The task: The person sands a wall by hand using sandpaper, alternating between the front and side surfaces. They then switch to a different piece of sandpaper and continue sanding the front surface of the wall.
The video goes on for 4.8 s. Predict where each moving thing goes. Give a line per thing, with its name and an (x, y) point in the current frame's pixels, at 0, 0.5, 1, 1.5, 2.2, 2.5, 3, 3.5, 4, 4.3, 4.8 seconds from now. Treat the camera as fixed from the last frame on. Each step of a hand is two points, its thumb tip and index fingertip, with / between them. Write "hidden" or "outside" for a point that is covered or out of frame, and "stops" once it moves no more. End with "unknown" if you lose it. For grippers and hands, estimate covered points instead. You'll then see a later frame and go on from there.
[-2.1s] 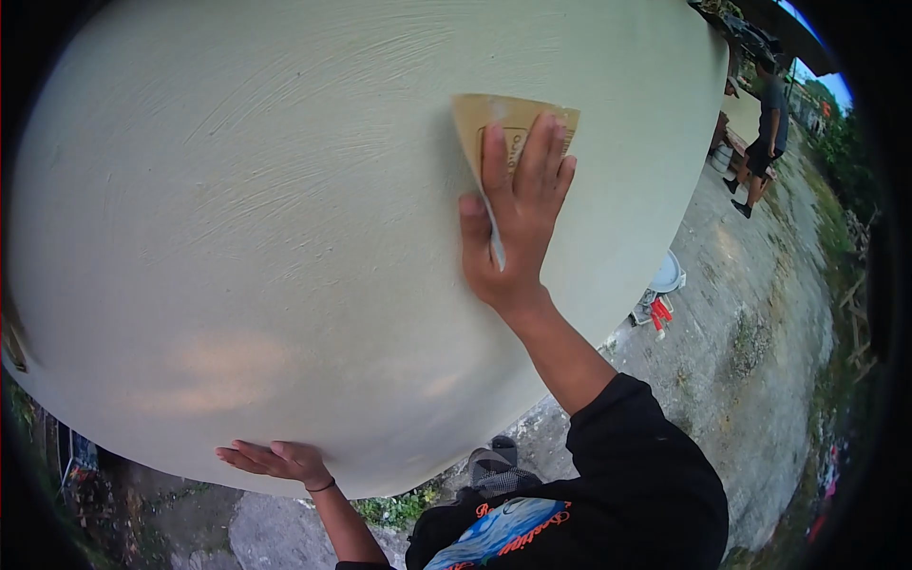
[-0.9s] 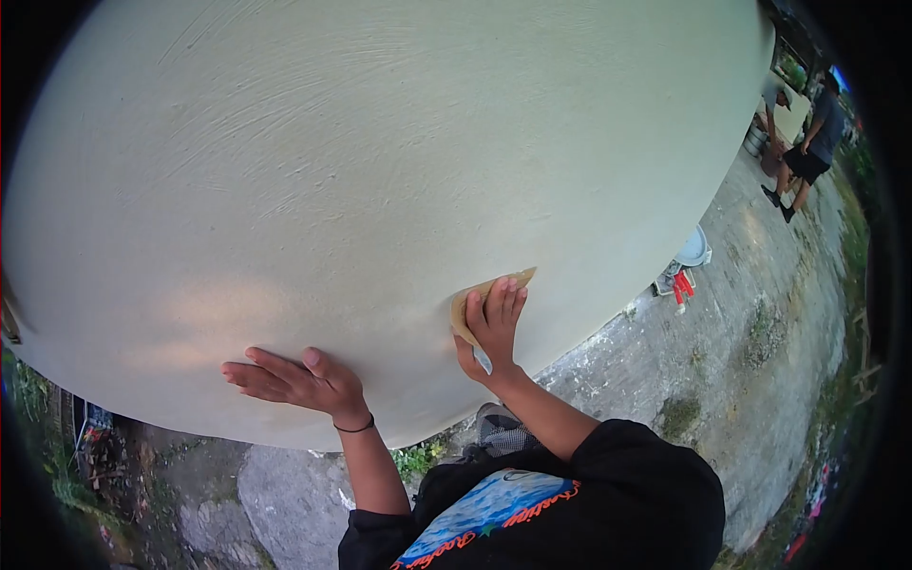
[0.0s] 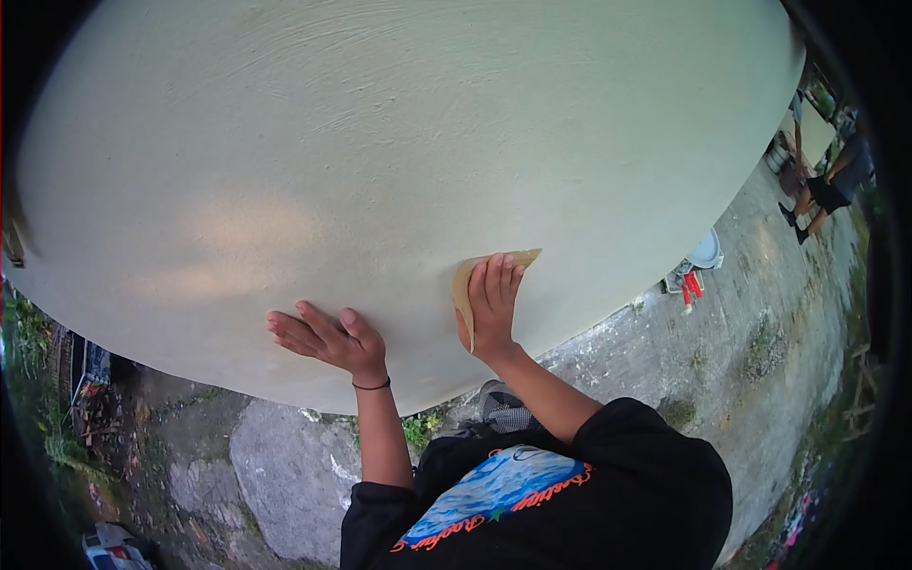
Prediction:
tan and grey sandpaper sheet: (484, 282) (481, 276) (453, 282) (434, 307) (434, 209) (374, 306) (387, 286) (453, 276) (518, 242) (531, 234) (510, 247)
right hand: (473, 286)/(492, 246) (465, 287)/(483, 242) (442, 289)/(458, 243) (433, 320)/(433, 282) (417, 248)/(427, 177) (376, 315)/(360, 272) (390, 299)/(383, 243) (438, 288)/(449, 241) (494, 252)/(525, 207) (488, 257)/(526, 211) (477, 267)/(509, 220)

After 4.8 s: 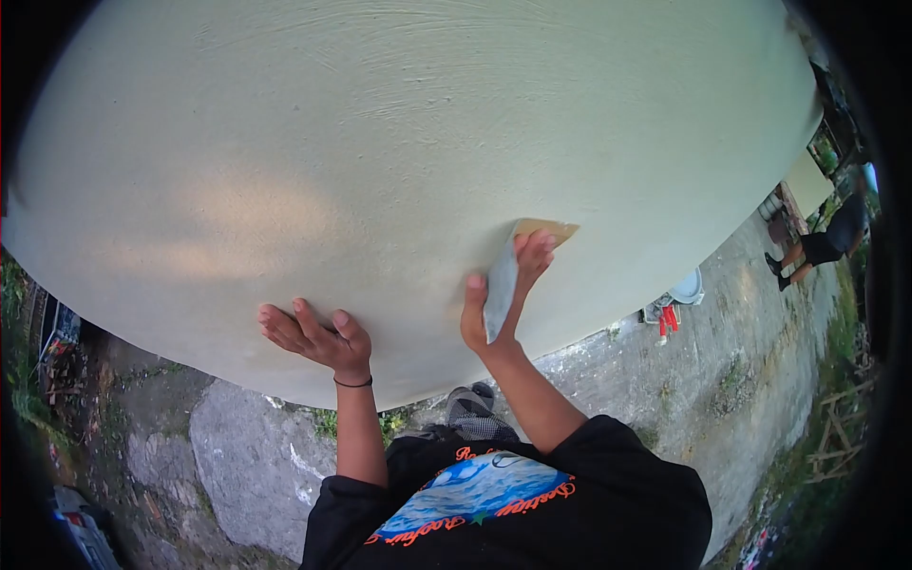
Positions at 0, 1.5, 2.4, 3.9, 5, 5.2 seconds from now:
tan and grey sandpaper sheet: (516, 264) (488, 267) (528, 254) (115, 422) (92, 331) (205, 352)
left hand: (337, 314)/(297, 296) (339, 314)/(298, 296) (339, 315)/(299, 295) (151, 384)/(149, 371) (116, 309)/(107, 305) (205, 332)/(166, 324)
right hand: (479, 279)/(518, 237) (466, 276)/(512, 233) (491, 267)/(521, 230) (669, 99)/(713, 69) (662, 111)/(697, 69) (662, 111)/(698, 72)

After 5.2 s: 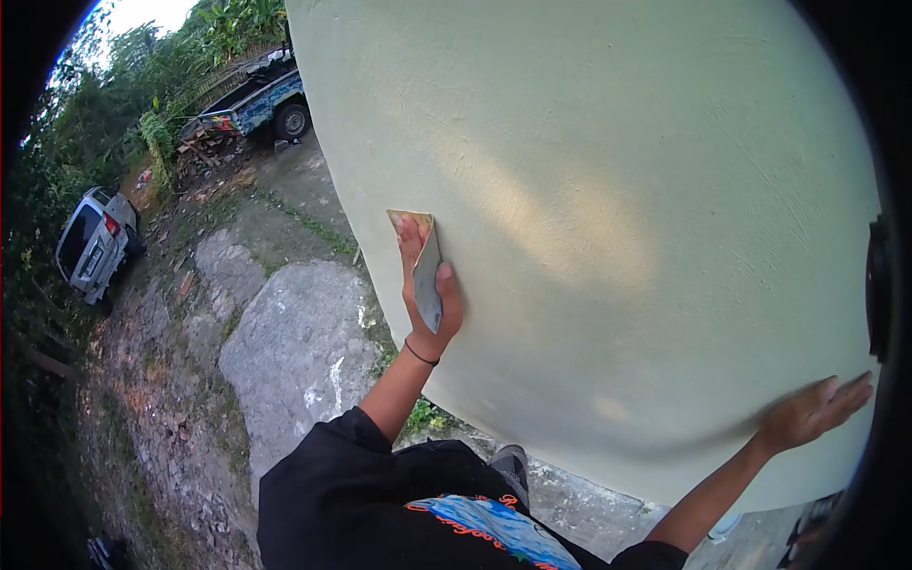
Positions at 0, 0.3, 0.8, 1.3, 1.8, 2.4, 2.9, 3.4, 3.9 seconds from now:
tan and grey sandpaper sheet: (422, 261) (355, 136) (393, 170) (405, 154) (512, 132) (568, 299) (641, 338) (633, 356) (622, 345)
left hand: (438, 247)/(407, 209) (398, 149)/(406, 152) (434, 180)/(440, 185) (464, 172)/(456, 156) (547, 178)/(505, 107) (576, 320)/(561, 256) (639, 330)/(643, 271) (621, 348)/(631, 301) (617, 342)/(625, 299)

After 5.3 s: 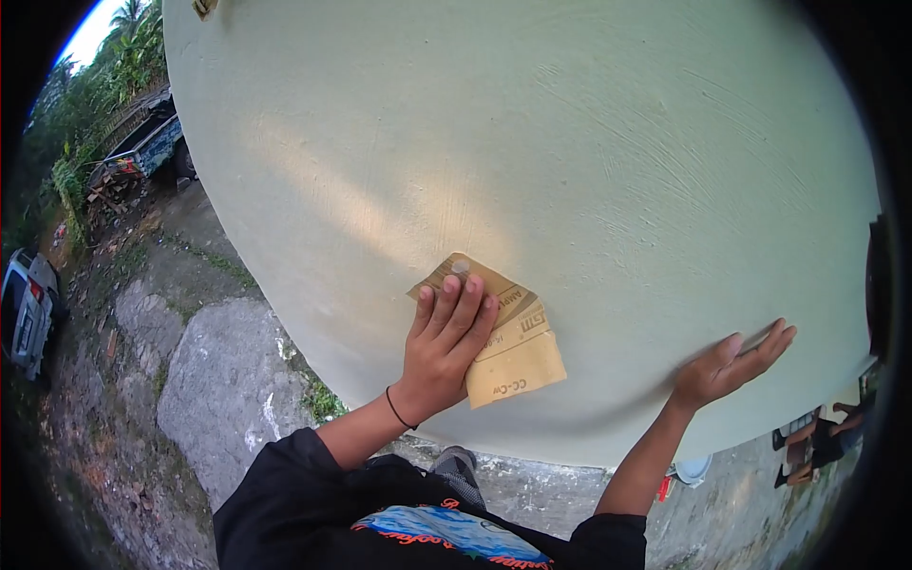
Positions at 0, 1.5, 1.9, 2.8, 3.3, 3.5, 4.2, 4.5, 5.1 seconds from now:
tan and grey sandpaper sheet: (493, 326) (316, 308) (260, 278) (249, 286) (263, 307) (353, 351) (252, 286) (326, 331) (245, 281)
left hand: (483, 323)/(483, 279) (342, 302)/(310, 280) (297, 275)/(283, 263) (285, 279)/(284, 273) (296, 297)/(298, 294) (362, 340)/(333, 320) (286, 279)/(289, 276) (343, 314)/(317, 297) (286, 274)/(286, 271)
right hand: (744, 338)/(788, 325) (594, 368)/(679, 379) (582, 369)/(676, 379) stops

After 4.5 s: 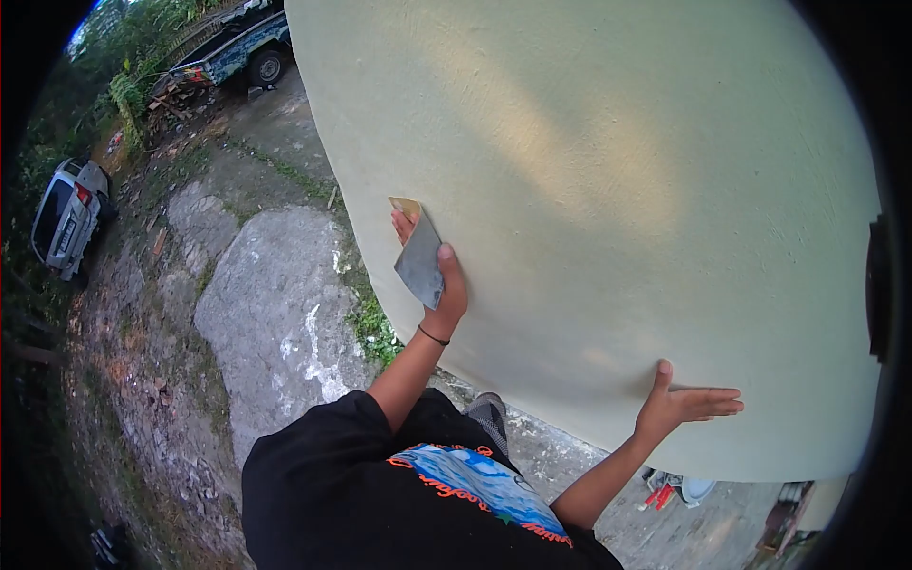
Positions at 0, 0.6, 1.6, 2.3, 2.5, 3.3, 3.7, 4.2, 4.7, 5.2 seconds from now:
tan and grey sandpaper sheet: (418, 252) (330, 183) (341, 165) (448, 222) (365, 163) (329, 159) (343, 171) (325, 160) (341, 161) (368, 194)
left hand: (443, 237)/(412, 213) (383, 182)/(378, 180) (391, 166)/(384, 157) (468, 214)/(437, 170) (416, 170)/(398, 152) (385, 159)/(373, 149) (392, 165)/(382, 147) (377, 155)/(365, 142) (399, 160)/(387, 145) (413, 194)/(387, 171)

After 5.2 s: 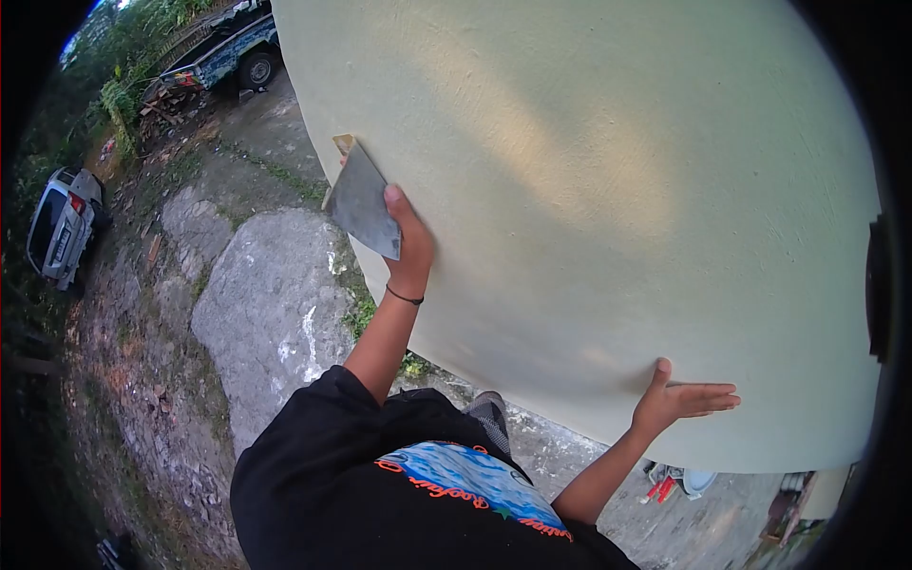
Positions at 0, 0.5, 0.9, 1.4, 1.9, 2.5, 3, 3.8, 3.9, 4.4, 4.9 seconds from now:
tan and grey sandpaper sheet: (362, 198) (399, 233) (333, 204) (365, 229) (395, 242) (410, 247) (427, 252) (430, 226) (461, 241) (534, 253) (604, 269)
left hand: (407, 197)/(380, 174) (432, 232)/(399, 204) (381, 203)/(374, 199) (403, 226)/(385, 219) (424, 238)/(397, 221) unknown

